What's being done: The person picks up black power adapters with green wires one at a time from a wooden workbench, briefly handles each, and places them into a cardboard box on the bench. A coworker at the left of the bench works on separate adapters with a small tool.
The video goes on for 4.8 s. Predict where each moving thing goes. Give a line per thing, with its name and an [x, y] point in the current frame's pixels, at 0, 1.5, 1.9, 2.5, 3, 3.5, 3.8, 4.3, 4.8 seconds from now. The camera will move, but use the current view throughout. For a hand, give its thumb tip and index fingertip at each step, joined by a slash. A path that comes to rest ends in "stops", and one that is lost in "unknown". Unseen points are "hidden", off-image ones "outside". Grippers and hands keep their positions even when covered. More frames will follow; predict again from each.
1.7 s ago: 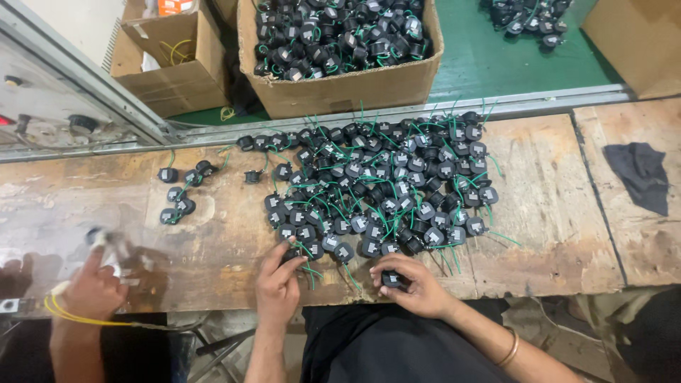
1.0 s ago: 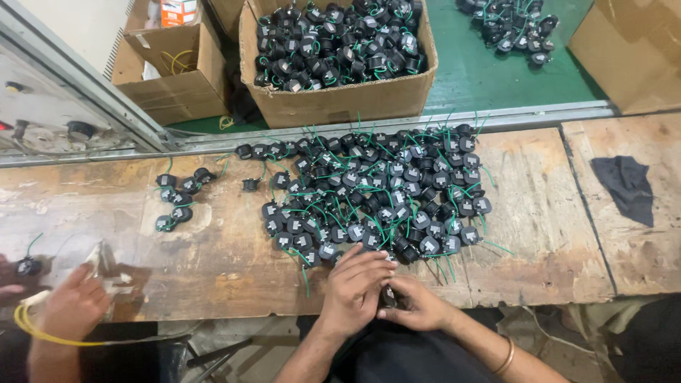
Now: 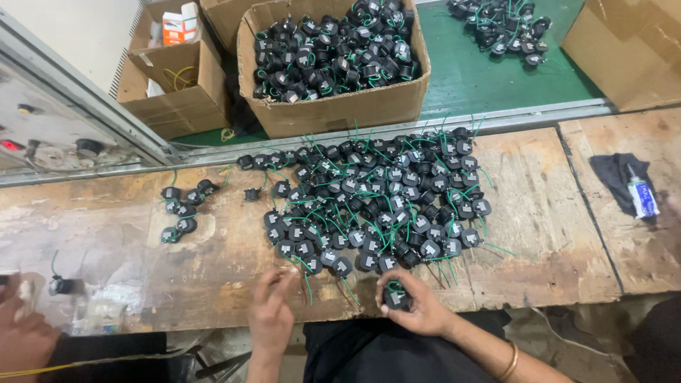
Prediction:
black adapter with green wire: [397, 297] [416, 294] [408, 302] [399, 305] [403, 304] [408, 291] [407, 288] [413, 283] [415, 288]
black adapter with green wire: [342, 267] [342, 267] [342, 275] [361, 287] [379, 299] [386, 292] [388, 281] [396, 270] [397, 274]
black adapter with green wire: [285, 249] [285, 249] [285, 249] [285, 249] [285, 249] [285, 249] [283, 247] [331, 293] [383, 291]
left hand: [285, 298]/[294, 272] [335, 280]/[323, 274] [345, 284]/[339, 275] [381, 299]/[377, 290] [363, 305]/[362, 297] [293, 278]/[290, 269] [297, 272]/[298, 258] [314, 285]/[314, 276] [368, 297]/[364, 291]
right hand: [383, 311]/[381, 287] [388, 310]/[399, 296] [382, 322]/[387, 304] [376, 320]/[372, 275] [375, 321]/[372, 290] [389, 310]/[378, 279] [394, 301]/[376, 271] [400, 294]/[383, 262] [386, 301]/[386, 266]

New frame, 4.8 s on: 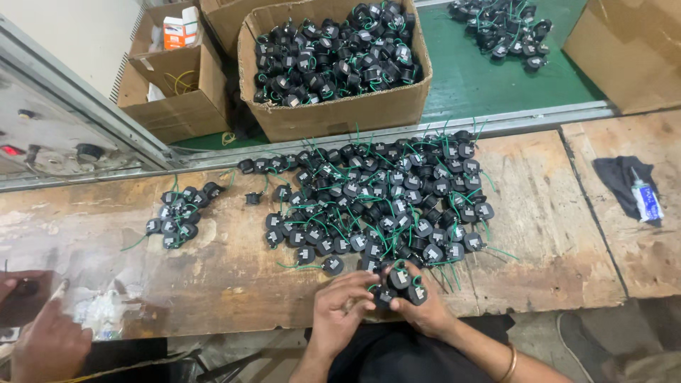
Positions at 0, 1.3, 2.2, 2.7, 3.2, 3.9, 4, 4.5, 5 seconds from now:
black adapter with green wire: [417, 293] [427, 285] [422, 296] [441, 88] hidden hidden hidden hidden hidden
black adapter with green wire: [399, 278] [417, 269] [412, 282] [430, 79] hidden hidden hidden hidden hidden
black adapter with green wire: [385, 296] [390, 276] hidden hidden hidden hidden hidden hidden hidden
black adapter with green wire: [333, 265] [381, 307] [387, 290] [409, 97] hidden hidden hidden hidden hidden
black adapter with green wire: hidden [346, 272] [346, 272] [346, 272] [346, 272] [370, 286] [374, 288] [390, 297] [397, 306]
black adapter with green wire: hidden hidden [326, 245] [326, 245] [326, 245] [326, 245] [326, 245] [326, 245] [350, 266]
left hand: [370, 301]/[366, 295] [368, 290]/[372, 286] [387, 308]/[367, 302] [306, 265]/[299, 257] [317, 271]/[313, 265] [342, 295]/[343, 284] [379, 304]/[379, 290] [384, 314]/[382, 302] [348, 262]/[334, 241]
right hand: [388, 305]/[387, 269] [414, 299]/[403, 261] [403, 310]/[397, 277] [413, 107]/[427, 66] [392, 184]/[389, 176] [390, 317]/[381, 281] [387, 327]/[379, 288] [389, 317]/[384, 294] [384, 319]/[387, 302]

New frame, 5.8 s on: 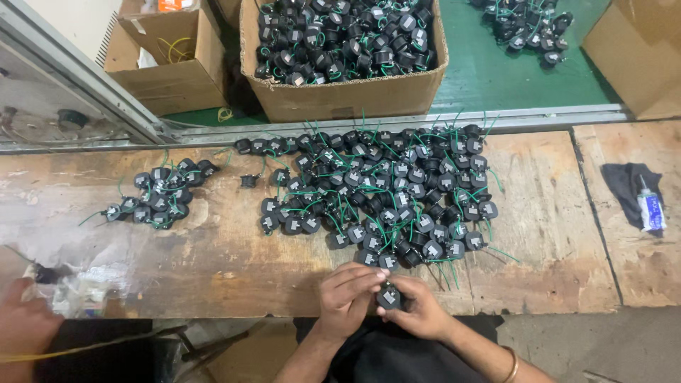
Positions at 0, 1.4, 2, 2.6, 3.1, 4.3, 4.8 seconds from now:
black adapter with green wire: [269, 223] [370, 303] [387, 304] [391, 302] [392, 302] [401, 310] [404, 316]
black adapter with green wire: [293, 224] [293, 224] [293, 224] [293, 224] [278, 252] [377, 305] [378, 315]
left hand: [379, 284]/[384, 277] [364, 283]/[371, 276] [385, 294]/[371, 292] [307, 241]/[289, 217] [289, 246]/[280, 240] [372, 314]/[365, 298] [347, 281]/[337, 277]
right hand: [381, 311]/[378, 293] [384, 321]/[379, 276] [373, 320]/[376, 296] [379, 323]/[375, 298] [379, 323]/[379, 302] [371, 326]/[369, 297] [378, 335]/[370, 307]

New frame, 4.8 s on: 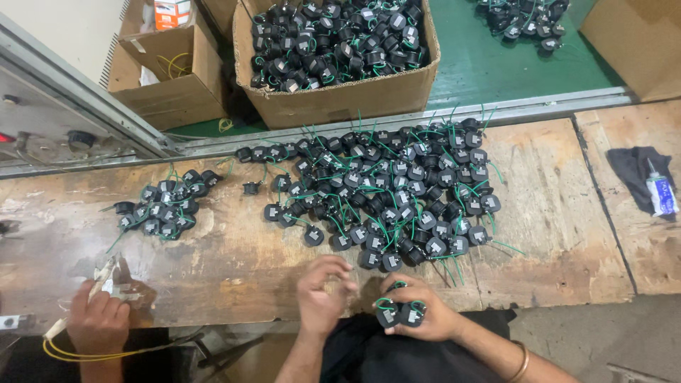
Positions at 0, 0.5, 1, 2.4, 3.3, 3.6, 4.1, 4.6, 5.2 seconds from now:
black adapter with green wire: [412, 314] [440, 278] [434, 287] [446, 277] [439, 289] [430, 301] [438, 286] [420, 294] [419, 302]
black adapter with green wire: [387, 314] [424, 268] [416, 274] [431, 263] [429, 270] [423, 283] [424, 269] hidden hidden
black adapter with green wire: [313, 236] [322, 246] [397, 289] [415, 281] [401, 268] [395, 277] [401, 279] hidden hidden
black adapter with green wire: [272, 213] [272, 213] [272, 213] [284, 261] [402, 294] [395, 299] [410, 305] [389, 294] hidden
black adapter with green wire: [287, 218] [287, 218] [287, 218] [287, 218] [287, 218] [287, 218] [306, 257] [398, 273] [401, 284]
left hand: [356, 282]/[345, 278] [323, 247]/[316, 237] [383, 277]/[383, 271] [285, 257]/[278, 251] [387, 309]/[384, 296] [395, 290]/[377, 292] [305, 247]/[299, 236] [380, 276]/[390, 266] [394, 301]/[380, 291]
right hand: [390, 334]/[380, 307] [431, 284]/[413, 264] [409, 301]/[402, 272] [434, 290]/[418, 258] [413, 303]/[416, 267] [397, 309]/[409, 275] [428, 299]/[408, 263] [402, 310]/[390, 254] [393, 315]/[389, 272]

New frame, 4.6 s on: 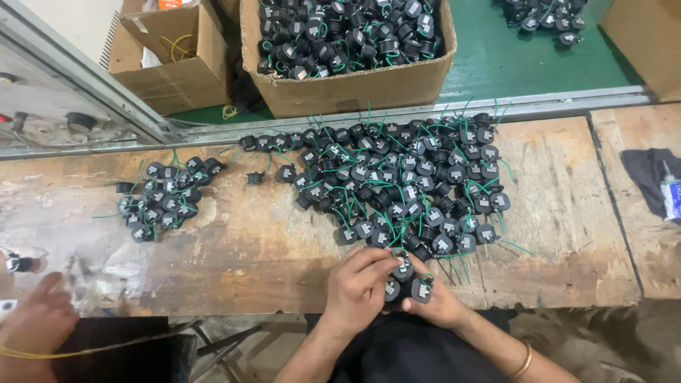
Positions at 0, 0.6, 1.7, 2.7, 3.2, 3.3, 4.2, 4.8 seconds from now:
black adapter with green wire: [421, 289] [420, 297] [368, 67] hidden hidden hidden hidden hidden
black adapter with green wire: [402, 269] [402, 279] [350, 89] hidden hidden hidden hidden hidden
bunch of black adapters with green wires: [165, 196] [165, 196] [165, 196] [172, 190] [246, 177] [280, 183] [291, 182] [291, 182]
black adapter with green wire: hidden hidden hidden hidden hidden hidden [331, 272] [361, 301]
left hand: [383, 271]/[394, 261] [396, 296]/[382, 285] [310, 231]/[306, 227] [183, 193]/[136, 200] [247, 178]/[217, 156] [284, 179]/[252, 160] [310, 277]/[279, 247] [346, 286]/[344, 278]
right hand: [403, 305]/[393, 248] [393, 309]/[391, 266] [364, 82]/[370, 46] [405, 293]/[399, 284] [389, 294]/[385, 286] [388, 295]/[384, 286] [376, 317]/[370, 305] [375, 313]/[365, 266]

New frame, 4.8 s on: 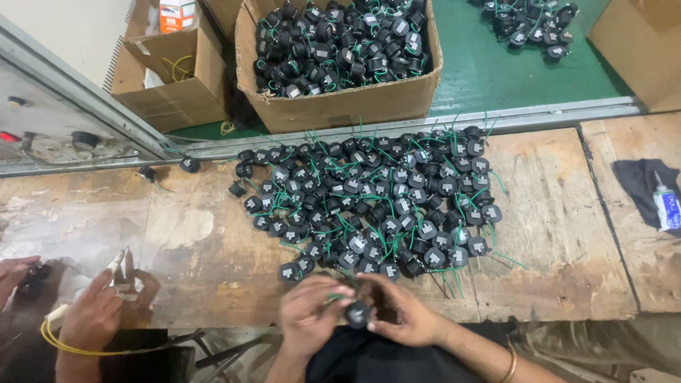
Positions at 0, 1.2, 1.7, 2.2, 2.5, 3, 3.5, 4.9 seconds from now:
black adapter with green wire: [358, 314] [379, 310] [385, 295] hidden hidden hidden hidden hidden
black adapter with green wire: hidden [303, 286] [285, 282] [384, 305] [373, 306] [380, 302] [376, 315] hidden
black adapter with green wire: hidden hidden [288, 269] [288, 269] [288, 269] [288, 269] hidden [377, 300]
left hand: [341, 299]/[339, 291] [282, 296]/[291, 276] [278, 286]/[264, 274] [376, 297]/[384, 285] [376, 304]/[363, 295] [373, 298]/[382, 293] [295, 286]/[299, 263] [374, 298]/[359, 290]
right hand: [372, 326]/[362, 278] [374, 320]/[360, 302] [369, 306]/[364, 280] [374, 318]/[371, 283] [369, 316]/[365, 292] [371, 310]/[371, 291] [371, 328]/[356, 303] [367, 316]/[366, 288]

